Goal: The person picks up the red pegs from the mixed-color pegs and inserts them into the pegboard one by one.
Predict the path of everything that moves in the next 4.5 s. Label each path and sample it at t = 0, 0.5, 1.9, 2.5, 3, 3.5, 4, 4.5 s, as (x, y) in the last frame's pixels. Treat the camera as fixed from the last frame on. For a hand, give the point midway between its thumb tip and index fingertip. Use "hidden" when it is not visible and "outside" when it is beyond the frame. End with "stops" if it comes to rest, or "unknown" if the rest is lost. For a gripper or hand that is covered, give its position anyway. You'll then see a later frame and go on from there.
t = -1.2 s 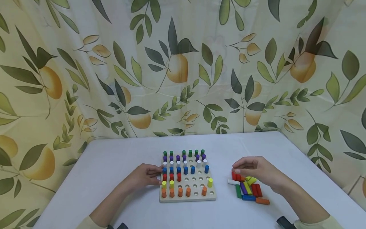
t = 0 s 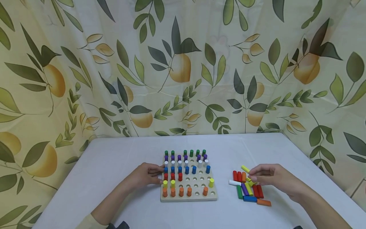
red peg: (261, 191) (261, 191) (261, 191) (262, 193) (263, 193) (265, 193) (262, 187) (261, 177)
right hand: (256, 176) (258, 176) (259, 178) (262, 181) (263, 185) (263, 189) (264, 184) (261, 175)

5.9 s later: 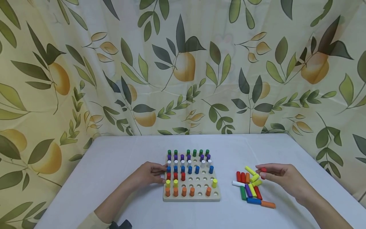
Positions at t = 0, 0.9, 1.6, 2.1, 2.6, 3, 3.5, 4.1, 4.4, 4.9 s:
red peg: (264, 173) (263, 173) (261, 171) (259, 170) (256, 170) (253, 167) (251, 165) (244, 163) (241, 162) (240, 162)
right hand: (264, 171) (263, 169) (262, 170) (260, 168) (257, 168) (255, 165) (253, 163) (246, 162) (243, 160) (242, 160)

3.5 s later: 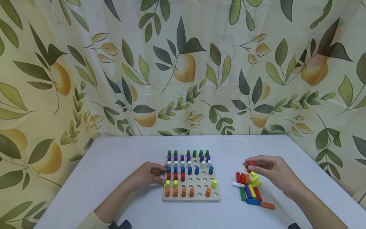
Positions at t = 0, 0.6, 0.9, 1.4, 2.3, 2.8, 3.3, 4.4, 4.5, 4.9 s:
red peg: (250, 166) (244, 164) (241, 162) (239, 163) (234, 165) (230, 166) (225, 164) (215, 165) (214, 165) (211, 166)
right hand: (252, 164) (246, 162) (242, 161) (241, 160) (236, 163) (232, 164) (227, 162) (218, 164) (217, 164) (214, 165)

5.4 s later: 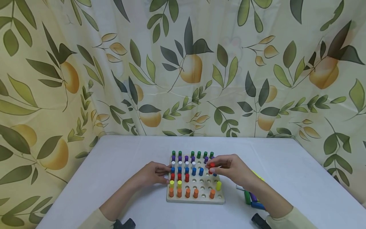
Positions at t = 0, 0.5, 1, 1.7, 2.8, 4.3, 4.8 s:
red peg: (212, 168) (207, 170) (203, 170) (198, 172) (194, 172) stops
right hand: (215, 167) (211, 168) (208, 169) (201, 172) stops

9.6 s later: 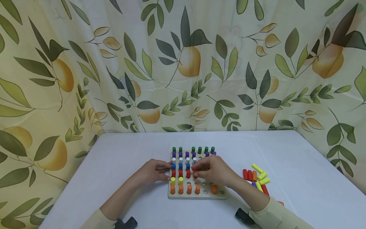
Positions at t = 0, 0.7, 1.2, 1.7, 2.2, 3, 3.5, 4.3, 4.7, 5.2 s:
right hand: (200, 171) (200, 169) (203, 166) (205, 165) (216, 165) (222, 165) (229, 166) (242, 170) (246, 171) (253, 174)

